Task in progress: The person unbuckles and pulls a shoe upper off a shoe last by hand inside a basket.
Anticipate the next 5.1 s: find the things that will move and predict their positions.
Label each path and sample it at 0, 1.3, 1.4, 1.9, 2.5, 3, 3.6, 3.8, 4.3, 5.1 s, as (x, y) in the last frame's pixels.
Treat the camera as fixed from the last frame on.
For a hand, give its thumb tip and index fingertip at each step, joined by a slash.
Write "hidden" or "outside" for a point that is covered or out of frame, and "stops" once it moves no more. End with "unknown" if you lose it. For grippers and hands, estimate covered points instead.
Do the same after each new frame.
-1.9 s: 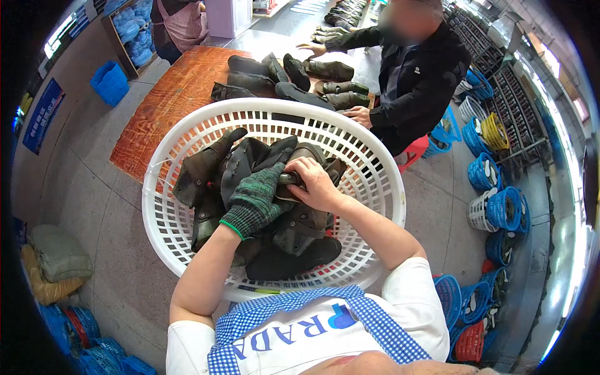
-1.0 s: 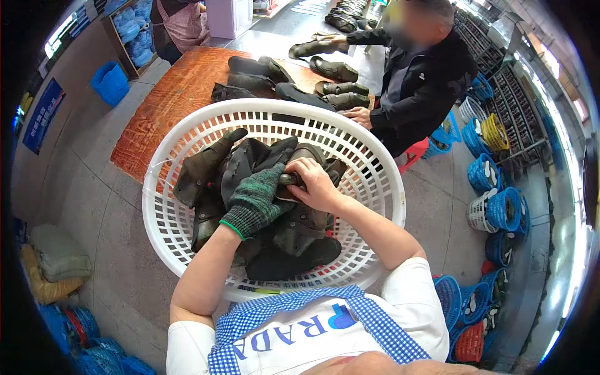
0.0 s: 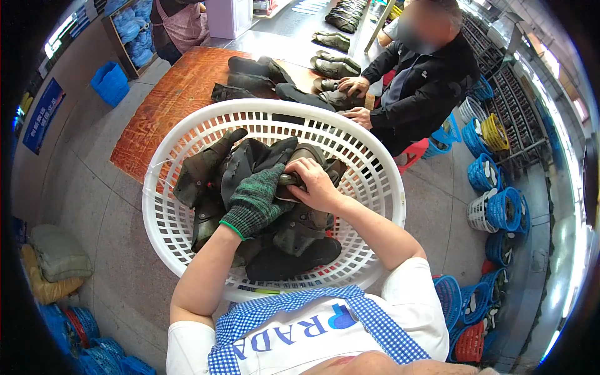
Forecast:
brown leather sandal upper: (307, 153) (307, 153) (307, 153) (307, 154) (298, 166) (293, 183) (297, 207) (298, 199) (301, 185) (230, 163)
mottled green shoe last: (289, 180) (289, 180) (289, 180) (289, 180) (291, 180) (299, 172) (313, 182) (315, 175) (317, 167) (283, 176)
left hand: (291, 201)/(284, 168) (291, 201)/(283, 168) (291, 201)/(284, 168) (289, 198)/(282, 172) (285, 188)/(285, 174) (297, 205)/(286, 167) (307, 222)/(299, 180) (303, 210)/(300, 167) (293, 191)/(280, 155) (202, 158)/(226, 133)
right hand: (290, 188)/(288, 171) (290, 188)/(289, 171) (290, 188)/(289, 172) (291, 187)/(290, 170) (307, 163)/(314, 148) (300, 167)/(312, 165) (326, 192)/(317, 157) (324, 187)/(319, 161) (328, 171)/(323, 145) (301, 193)/(294, 159)

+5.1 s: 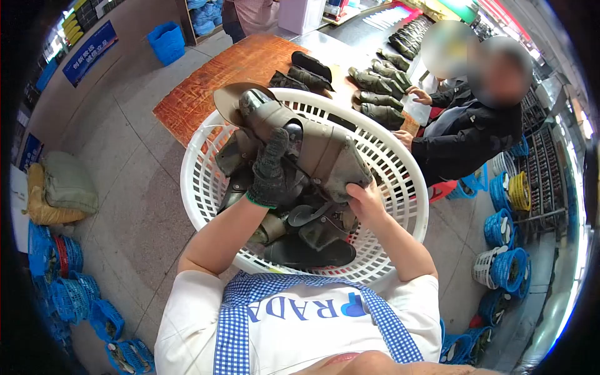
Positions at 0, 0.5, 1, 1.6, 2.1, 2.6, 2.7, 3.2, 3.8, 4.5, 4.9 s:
brown leather sandal upper: (295, 141) (214, 113) (332, 178) (335, 192) (341, 204) (336, 200) (336, 199) (335, 196) (333, 171) (267, 114) (204, 98)
mottled green shoe last: (336, 167) (321, 176) (309, 237) (309, 237) (309, 237) (309, 237) (309, 237) (309, 237) (309, 237) (286, 231) (296, 220)
left hand: (273, 127)/(298, 114) (177, 110)/(211, 84) (322, 153)/(305, 125) (322, 193)/(325, 178) (328, 211)/(336, 194) (326, 206)/(335, 186) (327, 205)/(334, 184) (329, 201)/(332, 184) (315, 161)/(319, 152) (245, 105)/(263, 93) (177, 104)/(191, 82)
right hand: (344, 188)/(345, 157) (356, 193)/(353, 167) (353, 181)/(359, 171) (333, 192)/(340, 181) (341, 187)/(342, 185) (345, 183)/(346, 182) (347, 181)/(348, 180) (349, 178)/(348, 178) (370, 175)/(374, 167) (307, 266)/(307, 224) (338, 228)/(312, 206)

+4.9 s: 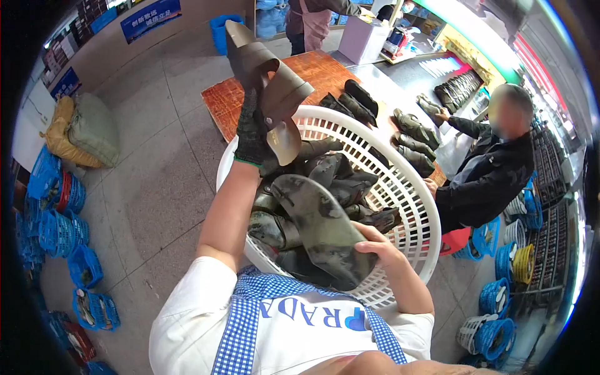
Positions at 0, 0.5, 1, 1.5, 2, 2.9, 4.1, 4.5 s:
brown leather sandal upper: (270, 94) (303, 94) (354, 128) (348, 125) (363, 143) (377, 155) (361, 173) (370, 176)
mottled green shoe last: (323, 230) (359, 197) (377, 205) (357, 191) (381, 207) (381, 198) (382, 190) (382, 199)
left hand: (245, 90)/(261, 75) (279, 103)/(316, 98) (340, 156)/(374, 158) (341, 138)/(367, 147) (343, 155)/(378, 168) (356, 199)/(363, 187) (373, 221)/(380, 207) (360, 168)/(365, 150)
right hand: (357, 248)/(336, 223) (394, 218)/(352, 211) (399, 210)/(360, 205) (333, 245)/(363, 198) (410, 224)/(366, 201) (370, 216)/(371, 198) (384, 198)/(376, 196) (388, 197)/(392, 190)

